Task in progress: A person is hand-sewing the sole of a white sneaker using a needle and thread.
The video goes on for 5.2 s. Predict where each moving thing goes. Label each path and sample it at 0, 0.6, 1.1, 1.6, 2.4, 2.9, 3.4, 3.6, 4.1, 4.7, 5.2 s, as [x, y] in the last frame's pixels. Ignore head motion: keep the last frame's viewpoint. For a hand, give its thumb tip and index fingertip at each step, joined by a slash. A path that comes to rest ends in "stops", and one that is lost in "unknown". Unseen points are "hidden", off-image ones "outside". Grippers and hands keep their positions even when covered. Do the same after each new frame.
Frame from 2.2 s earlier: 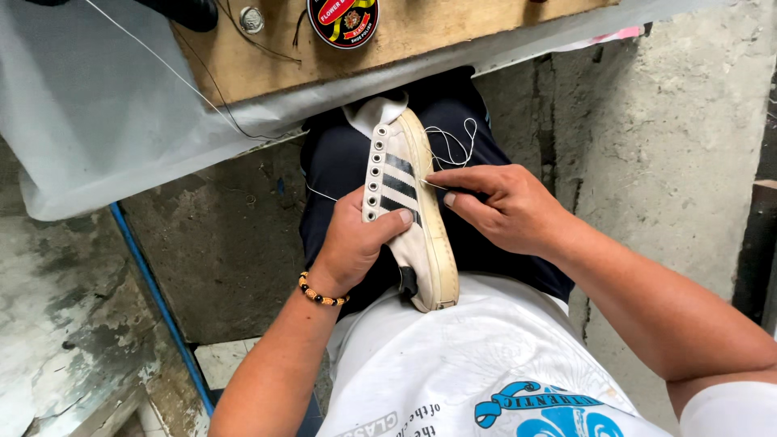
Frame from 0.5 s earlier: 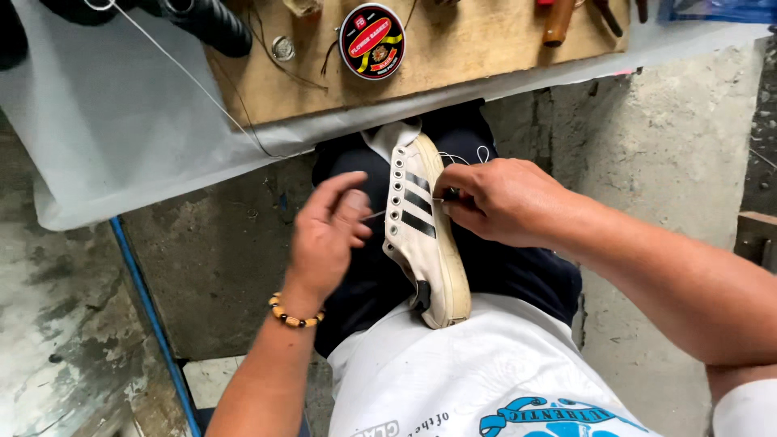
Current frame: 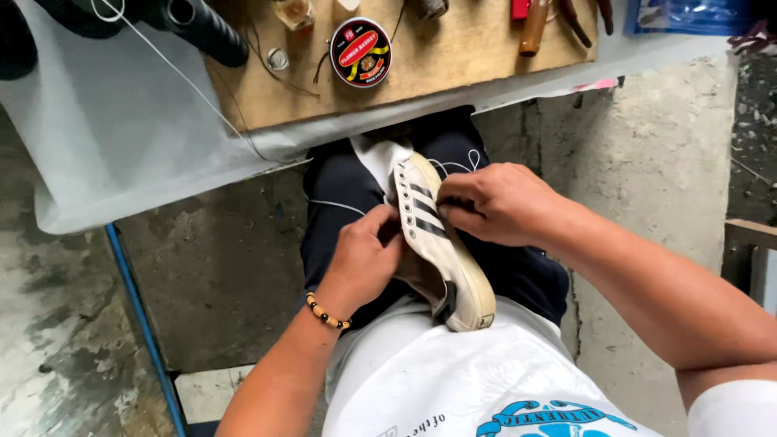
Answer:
red-handled stitching needle (awl): [452, 204] [449, 201] [480, 200] [472, 207] [459, 193] [469, 201] [735, 76] [629, 125] [465, 201] stops
white sewing thread: [454, 165] [453, 165] [454, 172] [461, 173] [454, 167] [455, 177] [516, 148] [473, 144] [456, 168] stops
left hand: [409, 230]/[407, 226] [412, 221]/[424, 203] [429, 222]/[420, 205] [426, 213]/[422, 200] [370, 218]/[369, 201] [422, 223]/[408, 199] [427, 226]/[422, 205] [427, 226]/[423, 206] [424, 221]/[419, 213] [426, 233]/[417, 230] [394, 214]/[380, 197]
right hand: [448, 212]/[441, 198] [443, 214]/[448, 199] [444, 215]/[464, 184] [474, 199]/[457, 206] [457, 195]/[451, 182] [459, 209]/[453, 197] [762, 109]/[726, 111] [555, 157]/[553, 122] [444, 205]/[441, 196] stops

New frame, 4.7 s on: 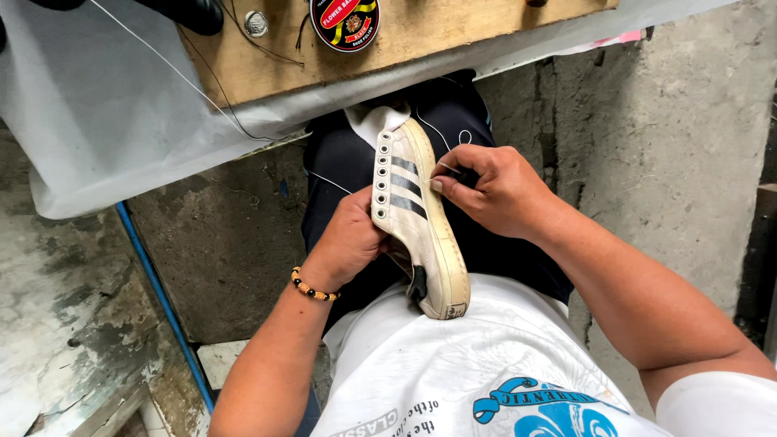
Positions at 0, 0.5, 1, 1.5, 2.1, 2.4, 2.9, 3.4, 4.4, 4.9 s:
red-handled stitching needle (awl): [459, 176] [460, 173] [458, 178] [491, 155] [453, 190] [452, 190] [453, 190] [448, 182] [442, 180] [451, 181]
white sewing thread: [447, 141] [448, 139] [449, 143] [460, 150] [461, 144] [461, 144] [461, 144] [461, 144] [463, 135] [459, 138]
left hand: [419, 211]/[409, 208] [386, 192]/[372, 174] [412, 201]/[414, 195] [420, 209]/[411, 185] [421, 204]/[413, 190] [419, 203]/[412, 191] [418, 204]/[409, 194] [418, 202]/[413, 191] [340, 201]/[353, 195] [410, 200]/[410, 187]
right hand: [437, 181]/[435, 174] [438, 180]/[436, 168] [436, 181]/[434, 174] [487, 158]/[471, 156] [451, 199]/[434, 181] [450, 197]/[433, 178] [451, 193]/[428, 179] [445, 193]/[433, 189] [436, 189]/[436, 176] [432, 187]/[452, 175]

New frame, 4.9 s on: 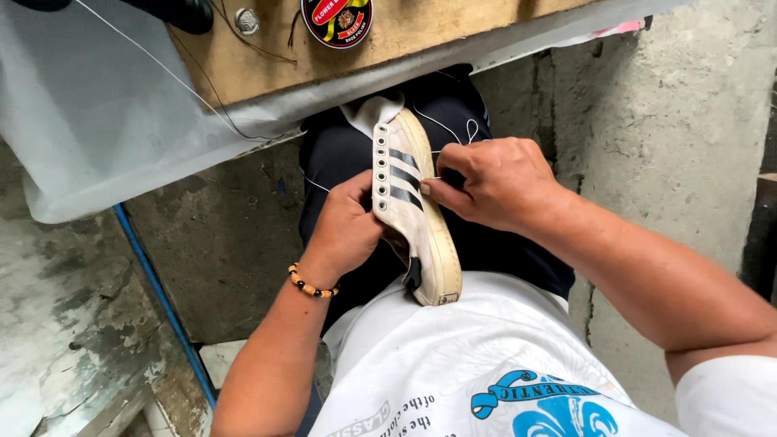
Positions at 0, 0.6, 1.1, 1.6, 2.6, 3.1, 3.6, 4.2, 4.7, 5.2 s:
red-handled stitching needle (awl): [449, 180] [499, 180] [451, 170] [456, 174] [456, 176] [455, 176] [453, 179] [565, 142] [472, 185] [453, 196]
white sewing thread: [456, 136] [457, 150] [449, 138] [449, 151] [457, 131] [459, 135] [461, 139] [480, 161] [464, 155] [463, 156]
left hand: [408, 200]/[408, 187] [404, 200]/[399, 189] [329, 204]/[325, 180] [403, 192]/[375, 177] [415, 194]/[405, 184] [410, 210]/[399, 214] [407, 231]/[404, 227] [354, 204]/[352, 172] [419, 209]/[402, 187] [419, 214]/[408, 199]
right hand: [429, 186]/[449, 174] [501, 162]/[483, 174] [444, 180]/[437, 165] [459, 174]/[451, 164] [435, 184]/[437, 174] [438, 178]/[435, 175] [434, 182]/[434, 179] [539, 142]/[539, 145] [481, 193]/[461, 181] [449, 198]/[428, 180]

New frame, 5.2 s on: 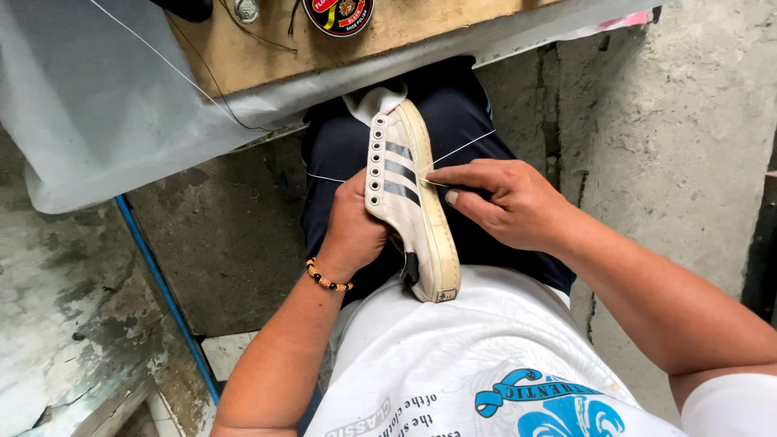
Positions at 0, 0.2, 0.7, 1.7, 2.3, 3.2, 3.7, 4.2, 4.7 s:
red-handled stitching needle (awl): [452, 187] [452, 187] [452, 184] [441, 176] [440, 177] [460, 159] [484, 165] [448, 169] [453, 171]
white sewing thread: [464, 147] [464, 147] [464, 147] [464, 147] [361, 198] [449, 153] [458, 150] [426, 165] [440, 166]
left hand: [418, 206]/[407, 190] [416, 204]/[406, 191] [412, 204]/[403, 195] [412, 196]/[406, 184] [343, 206]/[347, 207] [406, 196]/[397, 188] [400, 191]/[398, 179] [338, 191]/[335, 168] [405, 192]/[380, 173]
right hand: [448, 189]/[427, 171] [448, 192]/[428, 174] [447, 184]/[425, 176] [436, 189]/[425, 181] [436, 187]/[441, 172] [424, 181]/[478, 161] [493, 151]/[470, 158] [446, 178]/[440, 163] [456, 172]/[448, 163]

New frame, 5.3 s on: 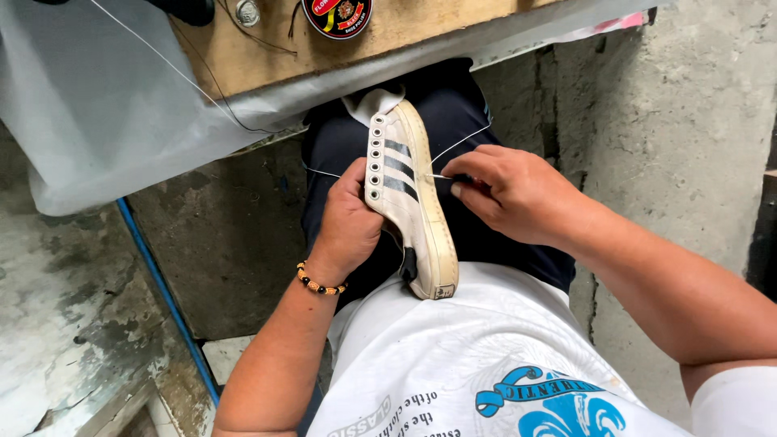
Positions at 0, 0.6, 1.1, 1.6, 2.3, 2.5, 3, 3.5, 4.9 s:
red-handled stitching needle (awl): [456, 178] [487, 167] [460, 188] [479, 201] [627, 125] [693, 98] [460, 174] [459, 175] [457, 191]
white sewing thread: [459, 143] [463, 146] [462, 141] [462, 146] [513, 117] [498, 114] [486, 139] [487, 138] [465, 146]
left hand: [410, 196]/[393, 172] [418, 199]/[406, 182] [417, 202]/[407, 187] [418, 201]/[407, 190] [414, 202]/[404, 193] [400, 212]/[409, 196] [371, 204]/[357, 229] [411, 197]/[402, 189] [409, 197]/[406, 202]
right hand: [457, 188]/[445, 172] [473, 180]/[462, 170] [461, 194]/[445, 185] [468, 206]/[458, 193] [657, 72]/[619, 60] [748, 36]/outside [437, 181]/[433, 173] [441, 177]/[429, 171] [454, 199]/[435, 180]

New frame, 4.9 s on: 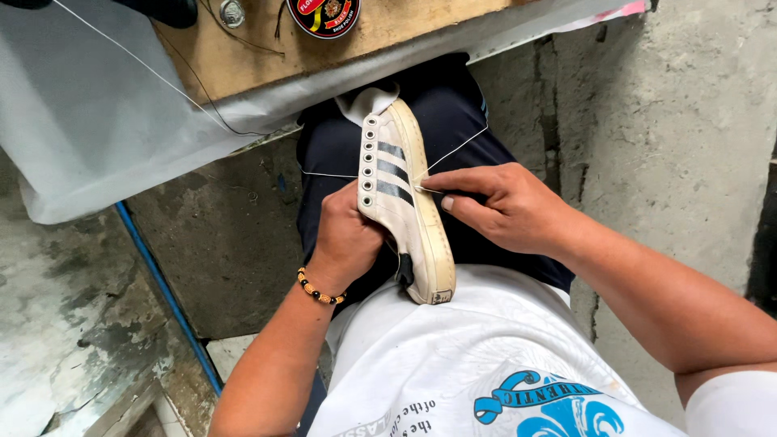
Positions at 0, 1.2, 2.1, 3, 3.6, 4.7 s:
red-handled stitching needle (awl): [452, 194] [437, 190] [447, 180] [456, 166] [496, 182] [452, 180]
white sewing thread: [459, 148] [459, 148] [305, 170] [446, 155] [451, 156] [455, 153]
left hand: [403, 201]/[400, 206] [400, 210]/[393, 214] [391, 193]/[378, 194] [406, 194]/[408, 195] [412, 190]/[406, 184] [399, 197]/[381, 180]
right hand: [448, 202]/[429, 183] [436, 194]/[415, 191] [441, 193]/[432, 178] [426, 190]/[480, 164] [496, 172]/[477, 182] [456, 180]/[446, 173]

